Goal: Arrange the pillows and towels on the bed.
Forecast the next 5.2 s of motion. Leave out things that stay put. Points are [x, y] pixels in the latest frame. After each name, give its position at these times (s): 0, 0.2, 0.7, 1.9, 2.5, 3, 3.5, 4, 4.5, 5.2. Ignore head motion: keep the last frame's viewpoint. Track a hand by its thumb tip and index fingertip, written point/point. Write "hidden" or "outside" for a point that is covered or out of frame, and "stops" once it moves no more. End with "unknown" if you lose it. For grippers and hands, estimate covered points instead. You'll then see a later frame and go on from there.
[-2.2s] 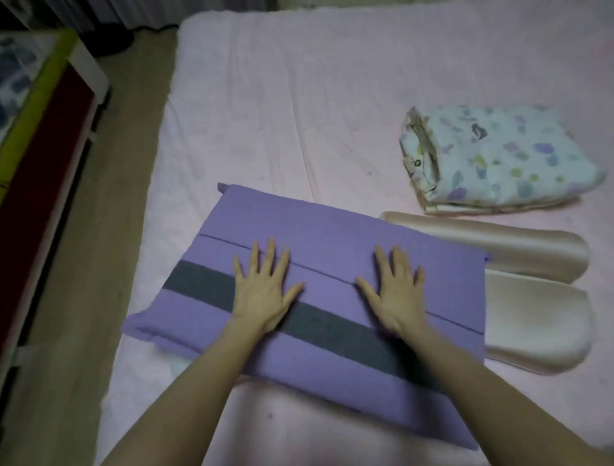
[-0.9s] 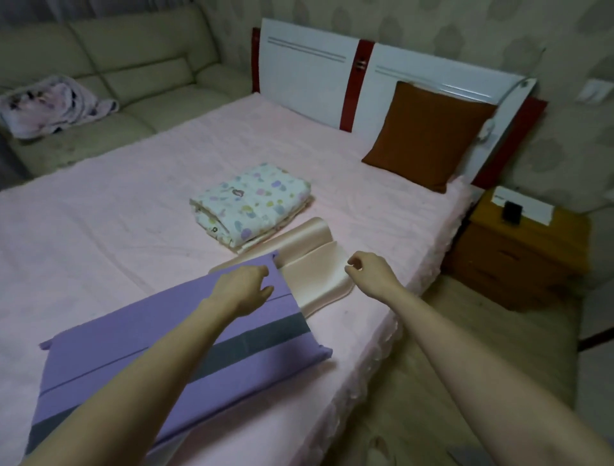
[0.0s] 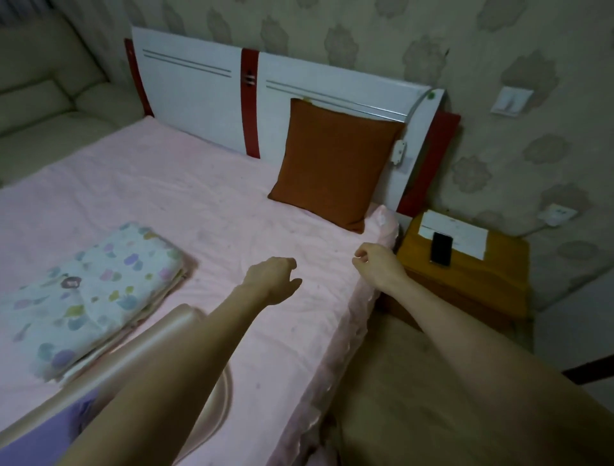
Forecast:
purple pillow with dark stripe: [43, 437] [43, 437] [43, 437] [43, 437] [43, 437] outside outside [329, 111] [404, 144] [339, 150]
left hand: [300, 276]/[293, 261] [326, 228]/[318, 219] [334, 177]/[323, 175] [202, 347]/[184, 359] outside outside outside [210, 76]/[198, 98] [332, 70]/[319, 90] [268, 122]/[260, 129]
right hand: [353, 258]/[355, 255] [376, 210]/[378, 212] [380, 149]/[378, 152] [206, 297]/[206, 300] outside outside outside [247, 60]/[250, 70] [364, 60]/[361, 70] [285, 115]/[285, 123]

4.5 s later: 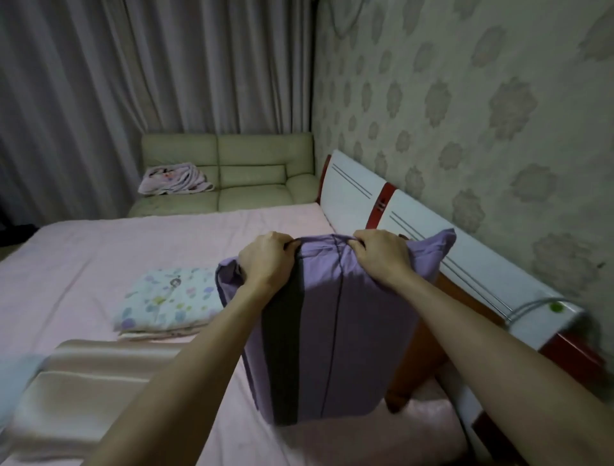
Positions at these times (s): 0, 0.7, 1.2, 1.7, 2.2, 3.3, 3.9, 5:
purple pillow with dark stripe: [331, 331] [330, 321] [318, 333] [314, 342] [322, 341] [317, 346] [313, 350] [313, 350]
left hand: [297, 235]/[290, 244] [304, 247]/[299, 250] [298, 300]/[287, 290] [314, 350]/[304, 337] [327, 361]/[316, 349] [295, 360]/[272, 363] [300, 363]/[288, 360] [82, 421]/[57, 442]
right hand: [351, 237]/[356, 244] [334, 247]/[336, 254] [317, 281]/[320, 278] [347, 360]/[364, 361] [358, 362]/[368, 363] [334, 372]/[339, 354] [331, 352]/[335, 343] [131, 411]/[153, 419]

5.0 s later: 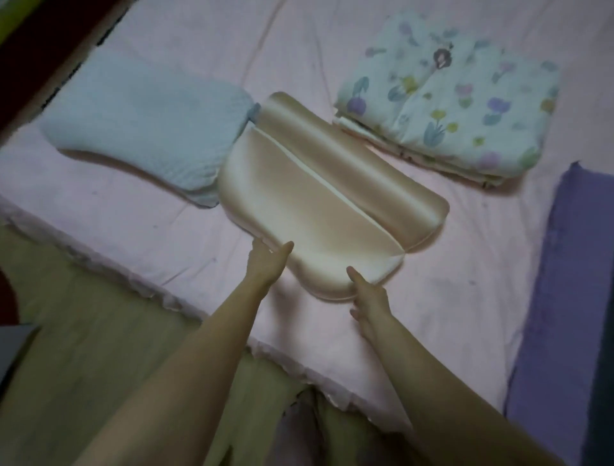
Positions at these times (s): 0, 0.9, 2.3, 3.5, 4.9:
beige satin contour pillow: [326, 197] [378, 248] [435, 291] outside outside
left hand: [291, 242]/[261, 239] [422, 292]/[434, 319] [376, 306]/[332, 293] outside outside
right hand: [346, 268]/[360, 281] [493, 268]/[493, 279] [449, 352]/[463, 375] outside outside

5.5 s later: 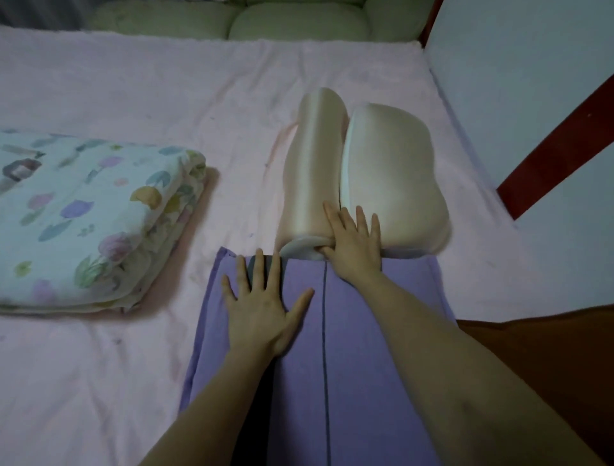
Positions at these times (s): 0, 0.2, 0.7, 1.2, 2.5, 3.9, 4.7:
right hand: [320, 241]/[327, 201] [340, 238]/[351, 202] [359, 266]/[374, 239] [263, 462]/outside unknown

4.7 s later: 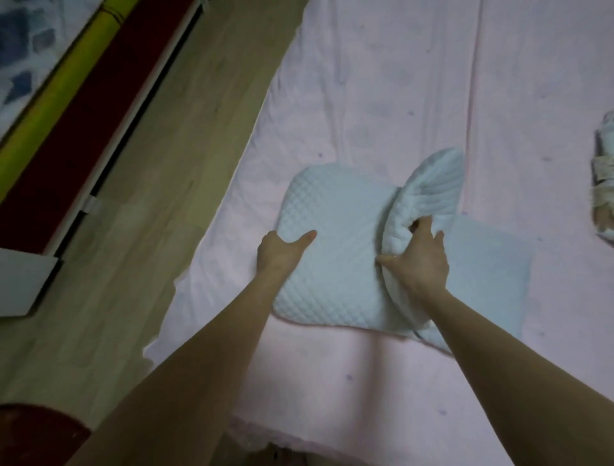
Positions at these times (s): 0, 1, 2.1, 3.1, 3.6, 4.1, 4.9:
white quilted pillow: [360, 245] [549, 367] outside outside outside outside outside
left hand: [314, 231]/[286, 237] outside outside outside outside outside [443, 337]/[404, 314]
right hand: [380, 255]/[416, 223] outside outside outside outside outside [534, 322]/[546, 311]

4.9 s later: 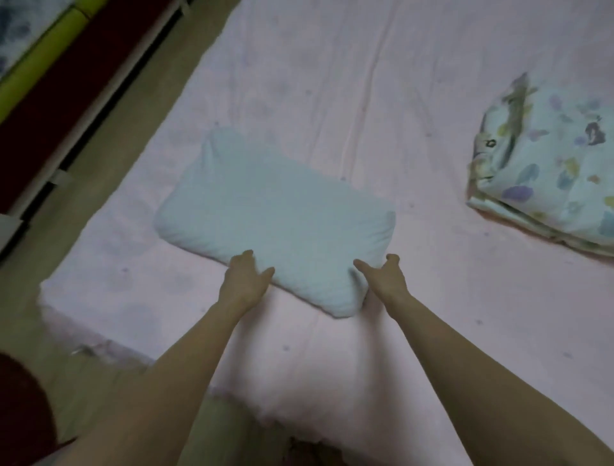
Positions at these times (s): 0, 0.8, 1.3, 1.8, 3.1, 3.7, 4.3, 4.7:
white quilted pillow: [276, 221] [311, 245] [324, 258] [341, 275] outside outside outside outside
left hand: [271, 269]/[248, 251] [309, 258]/[306, 262] [283, 244]/[252, 225] [300, 265]/[281, 255] unknown
right hand: [355, 261]/[383, 259] [405, 258]/[415, 249] [365, 284]/[380, 264] [389, 290]/[413, 283] unknown

